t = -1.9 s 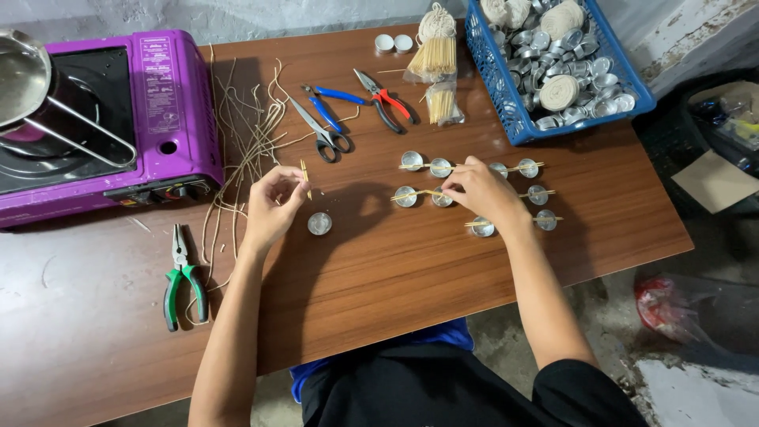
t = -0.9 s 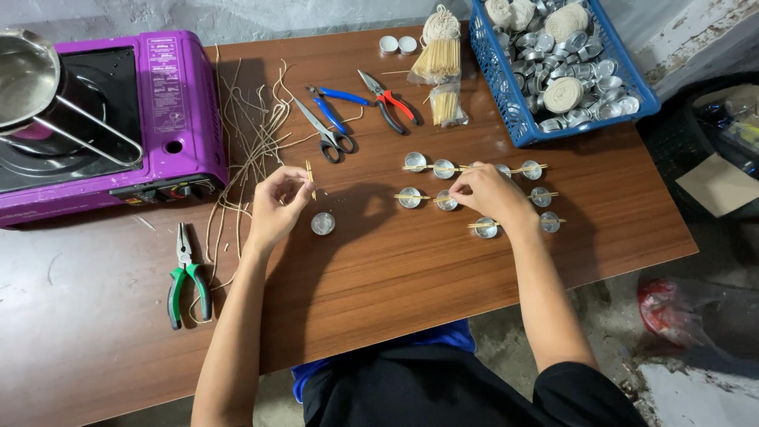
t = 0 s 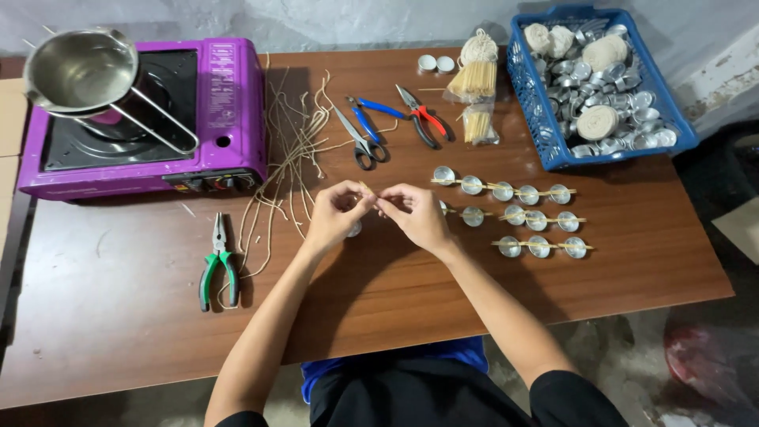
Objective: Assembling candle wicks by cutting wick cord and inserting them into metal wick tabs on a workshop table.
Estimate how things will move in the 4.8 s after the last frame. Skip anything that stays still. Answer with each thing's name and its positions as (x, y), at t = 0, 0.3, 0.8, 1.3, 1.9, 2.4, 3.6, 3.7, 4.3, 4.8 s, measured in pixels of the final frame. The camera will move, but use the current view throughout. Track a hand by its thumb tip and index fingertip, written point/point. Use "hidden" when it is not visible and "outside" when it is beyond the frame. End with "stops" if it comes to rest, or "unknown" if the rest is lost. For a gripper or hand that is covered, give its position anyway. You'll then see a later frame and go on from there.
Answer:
wooden toothpick wick holder: (371, 196) (371, 194) (373, 195) (371, 193) (318, 188) (327, 187) (375, 181) (376, 181) (381, 182) (383, 186)
left hand: (377, 201)/(374, 194) (365, 190)/(364, 187) (372, 190)/(372, 188) (371, 195)/(369, 189) (312, 180)/(312, 176) (315, 176)/(313, 170) (359, 180)/(359, 181) (360, 181)/(360, 182) (363, 182)/(364, 185) (366, 187)/(367, 187)
right hand: (377, 204)/(376, 195) (372, 205)/(375, 197) (375, 201)/(374, 200) (374, 200)/(374, 199) (377, 211)/(373, 201) (346, 196)/(343, 191) (394, 181)/(390, 177) (395, 180)/(391, 177) (398, 179)/(394, 177) (377, 184)/(379, 185)

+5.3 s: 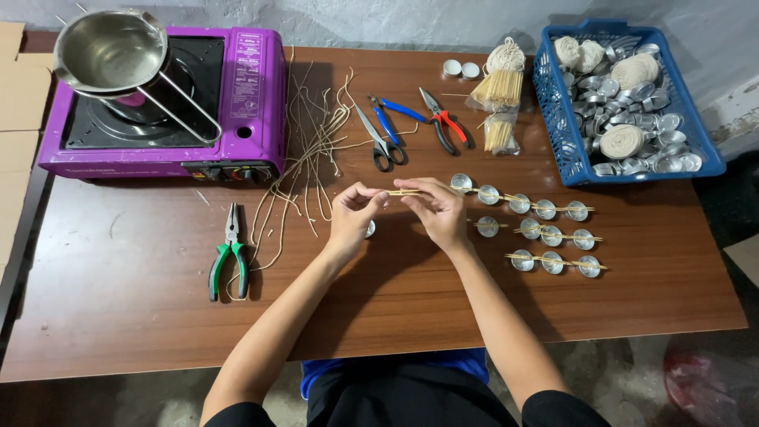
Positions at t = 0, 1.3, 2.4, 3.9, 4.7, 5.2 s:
wooden toothpick wick holder: (404, 192) (397, 193) (395, 189) (362, 225) stops
left hand: (387, 194)/(381, 195) (389, 193)/(386, 192) (384, 188)/(380, 188) (343, 231)/(341, 227) (345, 238)/(341, 227) (344, 250)/(341, 230)
right hand: (400, 196)/(401, 184) (402, 191)/(397, 192) (398, 189)/(396, 188) (377, 228)/(372, 227) (375, 228)/(371, 223) (363, 245)/(363, 213)

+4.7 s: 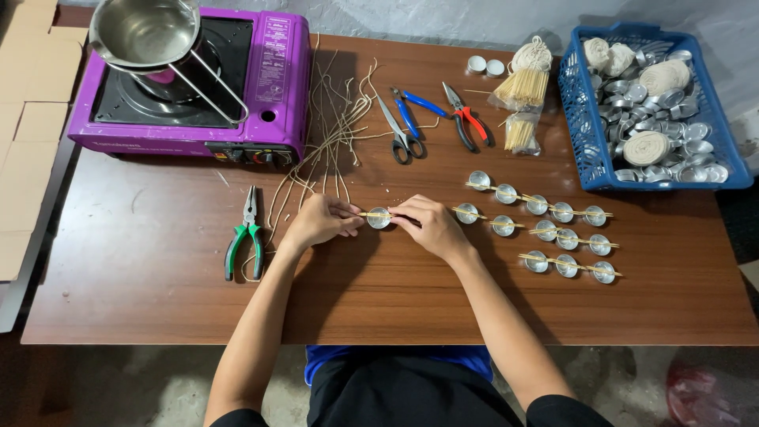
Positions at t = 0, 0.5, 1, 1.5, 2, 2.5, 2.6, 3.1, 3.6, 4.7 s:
wooden toothpick wick holder: (377, 215) (377, 214) (408, 224) (496, 247) (503, 247) stops
aluminium tealight cup: (378, 218) (380, 217) (412, 227) (500, 250) stops
left hand: (361, 226)/(357, 216) (360, 238)/(357, 218) (364, 235)/(360, 217) (386, 238)/(386, 226) (390, 245)/(391, 232) (390, 246)/(390, 232) (390, 246)/(390, 232) (393, 243)/(393, 230) (443, 179)/(447, 165) (478, 194)/(480, 170)
right hand: (391, 219)/(388, 213) (378, 235)/(380, 202) (411, 242)/(414, 216) (498, 264)/(504, 238) (506, 265)/(512, 243) (505, 268)/(511, 245) (505, 268)/(513, 243) (534, 247)/(543, 233) (521, 209)/(521, 183) (509, 208)/(508, 186)

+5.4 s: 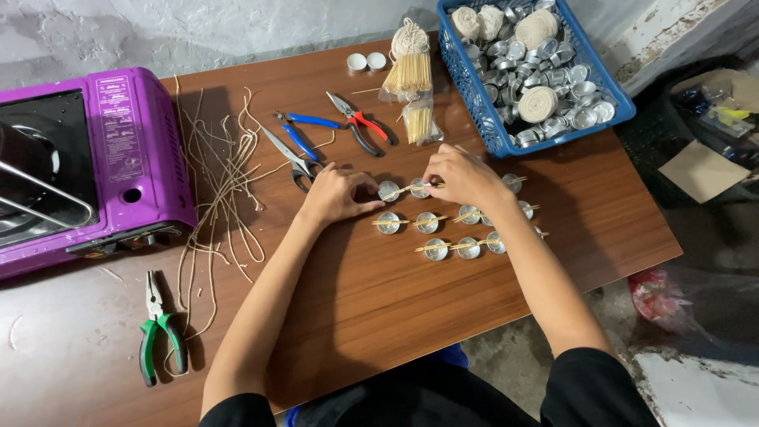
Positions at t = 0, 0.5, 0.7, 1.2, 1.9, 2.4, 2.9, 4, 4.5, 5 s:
left hand: (382, 205)/(374, 188) (379, 199)/(375, 192) (378, 199)/(376, 190) (377, 198)/(373, 189) (379, 196)/(363, 184) (385, 203)/(383, 168) (384, 202)/(382, 167) (380, 203)/(378, 172) (377, 202)/(376, 167) (378, 202)/(376, 166)
right hand: (427, 191)/(432, 185) (429, 188)/(436, 188) (431, 189)/(437, 188) (429, 190)/(434, 188) (425, 191)/(429, 185) (396, 191)/(398, 186) (392, 191)/(393, 187) (424, 189)/(431, 188) (420, 192)/(424, 191) (419, 193)/(425, 192)

